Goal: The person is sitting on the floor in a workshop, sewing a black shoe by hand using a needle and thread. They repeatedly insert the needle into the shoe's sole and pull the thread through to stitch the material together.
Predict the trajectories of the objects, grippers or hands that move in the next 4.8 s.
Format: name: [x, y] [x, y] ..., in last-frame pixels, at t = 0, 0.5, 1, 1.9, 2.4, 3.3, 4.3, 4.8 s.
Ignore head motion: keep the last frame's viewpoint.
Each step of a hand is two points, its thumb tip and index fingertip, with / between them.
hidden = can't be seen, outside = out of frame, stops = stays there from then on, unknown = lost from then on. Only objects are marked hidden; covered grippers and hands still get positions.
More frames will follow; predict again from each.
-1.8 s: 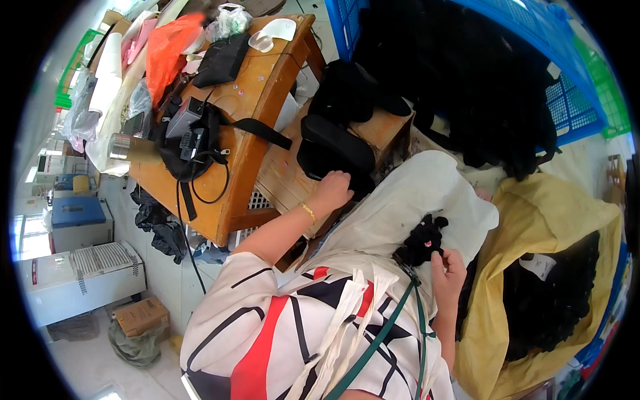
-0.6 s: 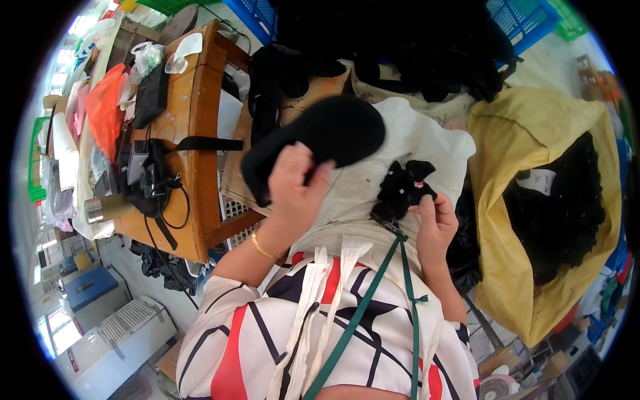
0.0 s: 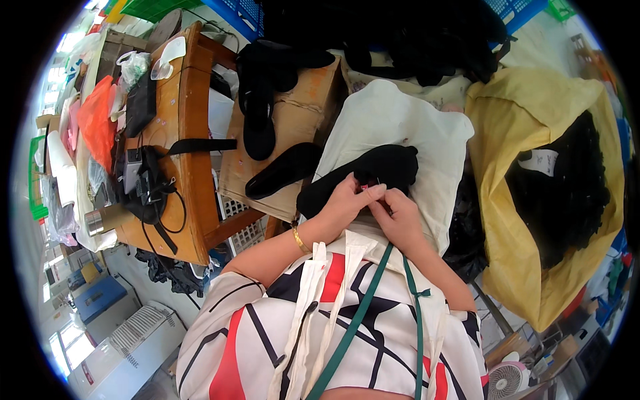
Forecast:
black cloth shoe: [357, 176] [359, 175] [357, 174] [357, 176] [357, 176] [350, 170] [389, 163] [394, 167]
sewing needle with black thread: hidden [483, 236] [389, 177] [381, 183] [383, 185] hidden hidden hidden
small black ornament with pink tag: [365, 187] hidden hidden hidden hidden [378, 181] [389, 175] [387, 186]
left hand: [377, 189]/[378, 179] [374, 171]/[380, 166] [377, 168]/[378, 165] [379, 174]/[377, 170] [377, 172]/[378, 170] [389, 188]/[380, 190] [392, 186]/[389, 179] [392, 195]/[390, 181]
right hand: [374, 204]/[376, 198] [482, 239]/[478, 237] [394, 190]/[391, 187] [386, 185]/[382, 184] [387, 191]/[386, 186] [397, 175]/[399, 172] [483, 198]/[481, 205] [503, 213]/[499, 213]

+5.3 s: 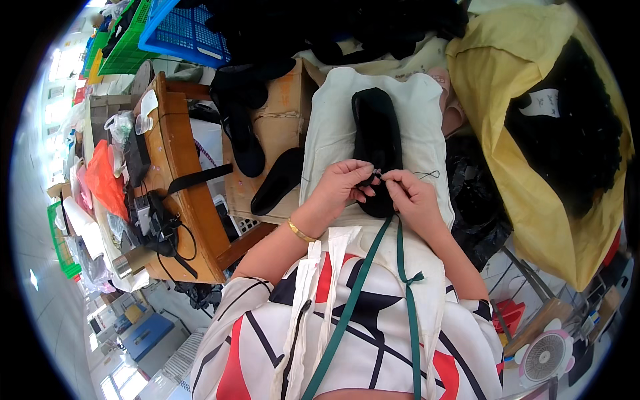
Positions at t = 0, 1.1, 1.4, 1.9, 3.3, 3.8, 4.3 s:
sewing needle with black thread: [379, 175] [385, 183] hidden hidden hidden [552, 164] [360, 194]
small black ornament with pink tag: [374, 175] [388, 179] [391, 176] [395, 172] hidden hidden [356, 196]
left hand: [367, 166]/[373, 170] [376, 180]/[379, 175] [382, 180]/[383, 178] [389, 181]/[390, 182] [368, 193]/[367, 187] [355, 197]/[356, 191] [351, 200]/[354, 191]
right hand: [391, 184]/[385, 179] [389, 187]/[386, 187] [390, 184]/[388, 184] [405, 178]/[395, 162] [443, 151]/[438, 159] [551, 171]/[544, 170] [375, 202]/[369, 195]

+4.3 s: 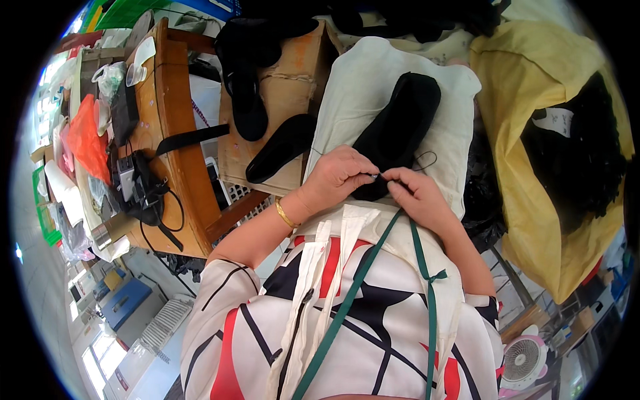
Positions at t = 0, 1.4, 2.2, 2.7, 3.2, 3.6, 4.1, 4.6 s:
sewing needle with black thread: [378, 175] [383, 170] [379, 159] [379, 164] [379, 169] [379, 174] [377, 174] [377, 169]
right hand: [394, 187]/[387, 178] [395, 179]/[390, 171] [384, 160]/[385, 153] [425, 115]/[416, 126] [422, 145]/[418, 145] [393, 183]/[389, 176] [389, 183]/[387, 177] [379, 175]/[387, 177]

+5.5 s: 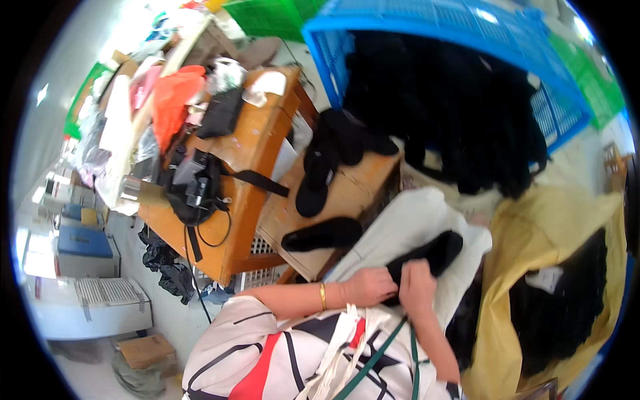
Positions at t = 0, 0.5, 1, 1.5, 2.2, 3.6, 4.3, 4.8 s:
black cloth shoe: [422, 262] [422, 268] [420, 266] [419, 263] [405, 256] stops
sewing needle with black thread: hidden hidden [539, 244] [547, 251] hidden hidden hidden [412, 255]
small black ornament with pink tag: [395, 286] [395, 288] [392, 277] [403, 257] [417, 229] [414, 238] [414, 232] [414, 228]
left hand: [391, 296]/[394, 291] [389, 288]/[394, 283] [394, 285]/[391, 277] [380, 282]/[369, 268] [414, 203]/[411, 198] [409, 238]/[407, 235] [410, 238]/[414, 224] [408, 236]/[412, 226]
right hand: [409, 266]/[410, 266] [511, 241]/[504, 246] [551, 247]/[545, 244] [547, 268]/[550, 253] [517, 279]/[519, 275] [414, 252]/[420, 255] [446, 231]/[436, 237] [406, 273]/[408, 275]

